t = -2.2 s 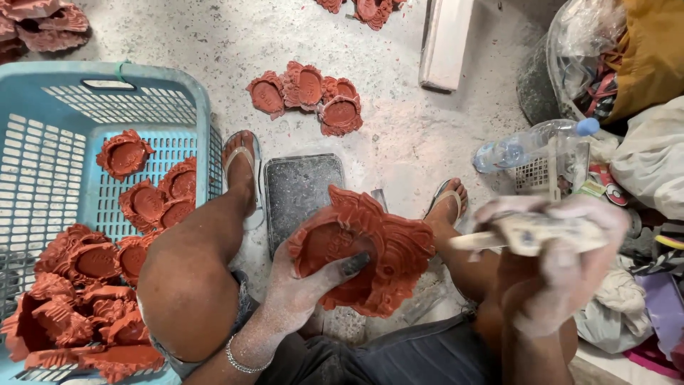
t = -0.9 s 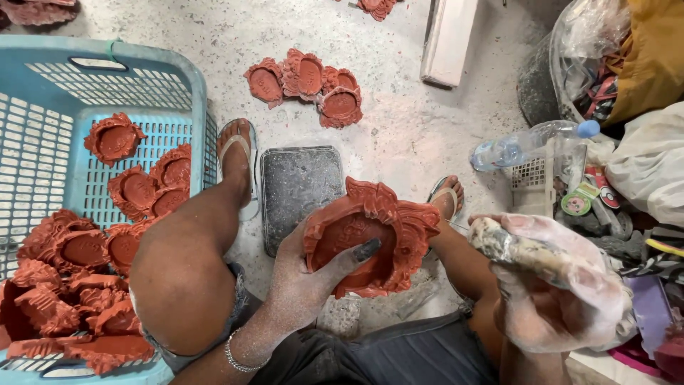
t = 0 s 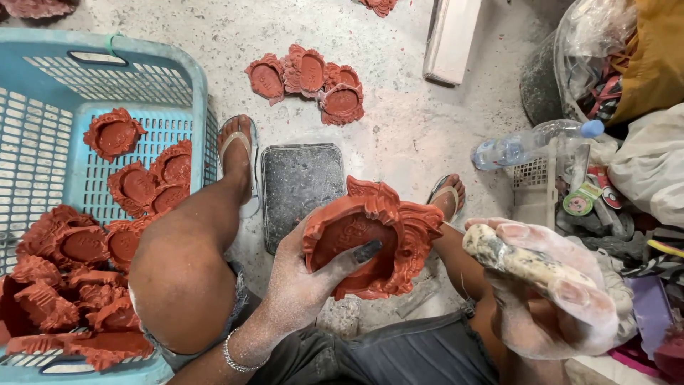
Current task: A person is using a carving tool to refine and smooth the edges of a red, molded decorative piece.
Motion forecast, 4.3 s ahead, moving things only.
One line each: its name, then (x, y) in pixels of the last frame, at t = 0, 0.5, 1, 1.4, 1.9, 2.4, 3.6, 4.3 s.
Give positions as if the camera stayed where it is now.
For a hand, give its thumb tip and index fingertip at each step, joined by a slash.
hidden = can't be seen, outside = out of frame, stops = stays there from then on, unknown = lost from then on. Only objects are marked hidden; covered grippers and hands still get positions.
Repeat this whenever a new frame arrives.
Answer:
red molded decorative piece: (373, 238) (373, 238) (370, 237) (369, 242) (372, 251) (370, 251) (392, 271) (392, 306)
carving knife with wrapped handle: (519, 261) (538, 274) (537, 262) (531, 251) (591, 272) (544, 255) (540, 252) (526, 252)
left hand: (363, 250)/(355, 210) (366, 249)/(357, 210) (363, 247)/(357, 203) (366, 248)/(362, 205) (363, 253)/(370, 215) (360, 253)/(372, 217) (378, 276)/(370, 256) (377, 308)/(391, 266)
right hand: (485, 272)/(563, 289) (497, 297)/(601, 313) (490, 257)/(541, 270) (508, 261)/(581, 265) (566, 279)/(675, 287) (526, 249)/(584, 238) (537, 271)/(607, 255) (539, 276)/(582, 225)

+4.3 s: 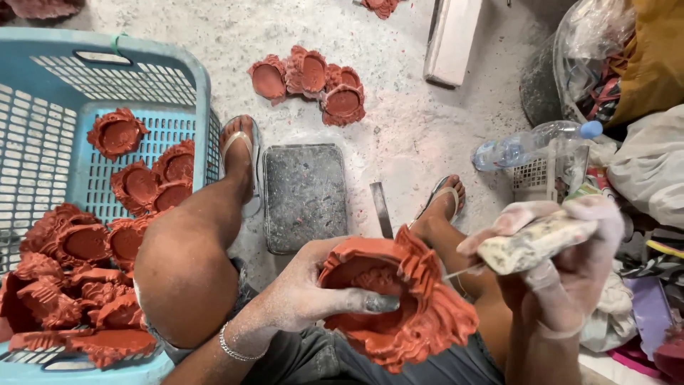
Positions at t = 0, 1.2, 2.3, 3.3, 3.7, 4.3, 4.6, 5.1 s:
red molded decorative piece: (395, 297) (391, 247) (387, 246) (384, 243) (397, 258) (395, 257) (363, 220) (353, 211)
carving knife with wrapped handle: (527, 244) (491, 253) (468, 222) (458, 208) (553, 211) (500, 202) (544, 205) (493, 207)
left hand: (381, 299)/(394, 259) (349, 269)/(376, 242) (357, 263)/(371, 249) (357, 260)/(366, 248) (389, 259)/(380, 249) (384, 258)/(388, 226) (349, 221)/(361, 199) (337, 210)/(345, 188)
right hand: (539, 266)/(581, 216) (485, 266)/(543, 259) (465, 240)/(498, 220) (468, 223)/(495, 196) (579, 222)/(606, 190) (516, 201)/(519, 182) (578, 199)/(578, 176) (514, 202)/(514, 181)

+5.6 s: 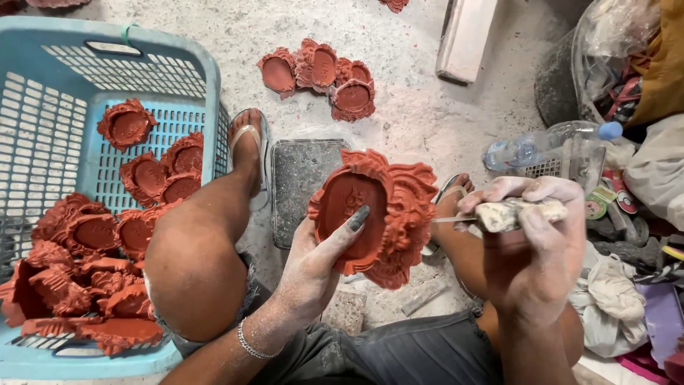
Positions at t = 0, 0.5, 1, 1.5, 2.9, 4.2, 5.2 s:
red molded decorative piece: (374, 216) (392, 237) (385, 253) (393, 250) (384, 250) (387, 256) (389, 252)
carving knife with wrapped handle: (508, 215) (513, 217) (428, 255) (454, 265) (423, 260) (433, 258) (433, 242)
left hand: (359, 217)/(361, 185) (367, 251)/(381, 228) (371, 259)/(385, 239) (374, 256)/(379, 248) (371, 257)/(374, 251) (361, 268)/(381, 250) (364, 262)/(382, 243)
right hand: (536, 215)/(542, 200) (533, 215)/(543, 193) (437, 274)/(449, 255) (463, 284)/(475, 266) (449, 286)/(450, 274) (458, 272)/(459, 259) (453, 271)/(461, 250)

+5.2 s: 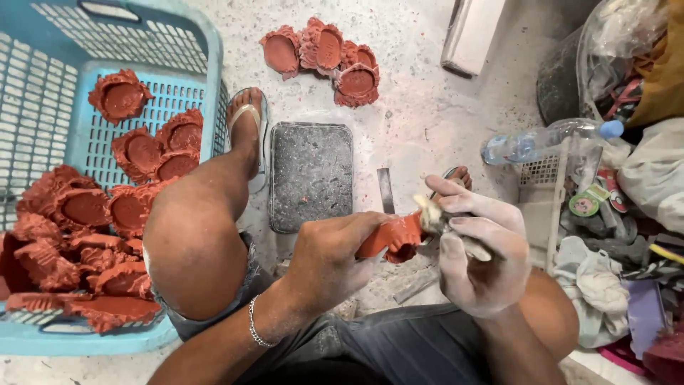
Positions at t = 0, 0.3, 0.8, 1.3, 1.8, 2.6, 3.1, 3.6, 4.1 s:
red molded decorative piece: (395, 235) (403, 229) (400, 233) (388, 214) (401, 229) (396, 224) (389, 217) (382, 213) (382, 216)
carving knife with wrapped handle: (446, 225) (548, 271) (476, 232) (493, 214) (522, 233) (495, 225) (504, 262) (472, 232) (440, 228)
left hand: (370, 245)/(390, 225) (376, 242)/(386, 227) (397, 248)/(388, 223) (379, 227)/(371, 209) (389, 241)/(388, 221) (388, 238)/(385, 219) (384, 235)/(386, 211) (379, 224)/(374, 209) (370, 228)/(383, 206)
right hand: (464, 254)/(474, 233) (546, 251)/(554, 240) (433, 232)/(440, 211) (477, 209)/(469, 164) (530, 234)/(564, 222) (488, 240)/(519, 210) (494, 264)/(534, 249) (477, 252)/(505, 231) (451, 250)/(449, 233)

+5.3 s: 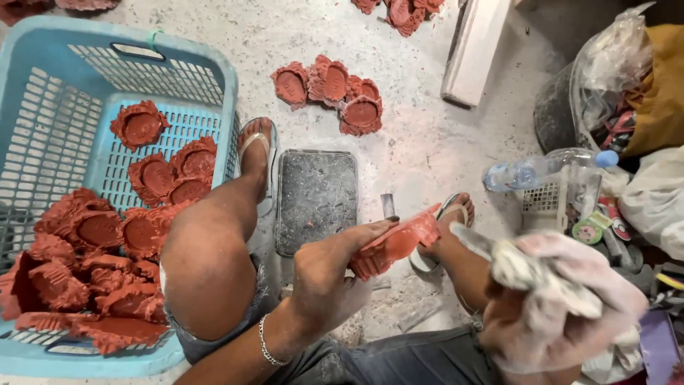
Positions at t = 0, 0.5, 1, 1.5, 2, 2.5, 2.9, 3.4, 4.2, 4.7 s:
red molded decorative piece: (394, 242) (401, 256) (401, 250) (397, 245) (407, 249) (392, 241) (393, 240) (393, 251) (403, 265) (407, 280)
carving knife with wrapped handle: (531, 273) (473, 248) (537, 279) (500, 270) (533, 298) (491, 272) (505, 285) (453, 252) (519, 256) (497, 251)
left hand: (381, 251)/(387, 236) (382, 256)/(389, 243) (382, 255)/(383, 243) (371, 254)/(380, 243) (383, 257)/(388, 250) (377, 245)/(388, 231) (382, 246)/(387, 230) (373, 253)/(388, 238) (388, 260)/(380, 243) (401, 274)/(391, 251)
right hand: (517, 281)/(540, 256) (495, 266)/(523, 250) (547, 293)/(565, 275) (528, 291)/(556, 276) (534, 308)/(563, 281) (500, 299)/(530, 269) (507, 293)/(537, 280) (468, 272)/(468, 261) (550, 271)/(563, 239) (515, 266)/(537, 221)

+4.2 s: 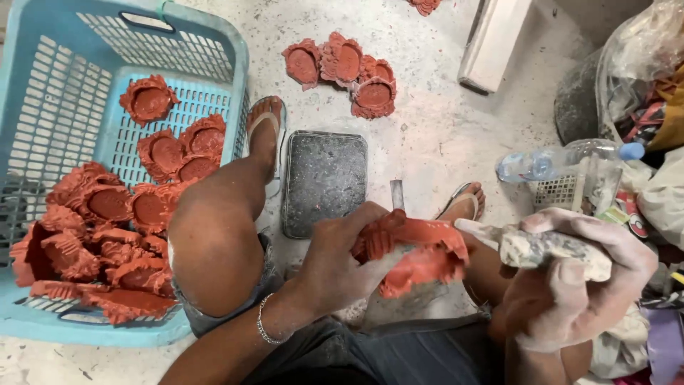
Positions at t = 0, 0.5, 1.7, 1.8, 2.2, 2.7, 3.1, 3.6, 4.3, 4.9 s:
red molded decorative piece: (415, 252) (418, 267) (411, 247) (409, 247) (412, 246) (404, 242) (410, 244) (408, 248) (405, 245) (403, 245)
carving knife with wrapped handle: (540, 248) (517, 241) (521, 254) (482, 244) (505, 251) (459, 237) (488, 244) (474, 247) (454, 227) (466, 238)
left hand: (399, 246)/(392, 228) (412, 261)/(403, 238) (398, 247)/(399, 228) (399, 247)/(399, 228) (398, 242)/(395, 236) (398, 244)/(396, 233) (396, 244)/(397, 235) (400, 248)/(401, 235) (401, 244)/(398, 231) (403, 244)/(398, 230)
right hand: (574, 264)/(588, 232) (537, 257)/(561, 212) (494, 261)/(557, 230) (479, 265)/(537, 242) (484, 262)/(529, 246) (464, 264)/(498, 244) (474, 263)/(506, 245) (476, 264)/(504, 239) (463, 250)/(484, 226) (478, 258)/(499, 230)

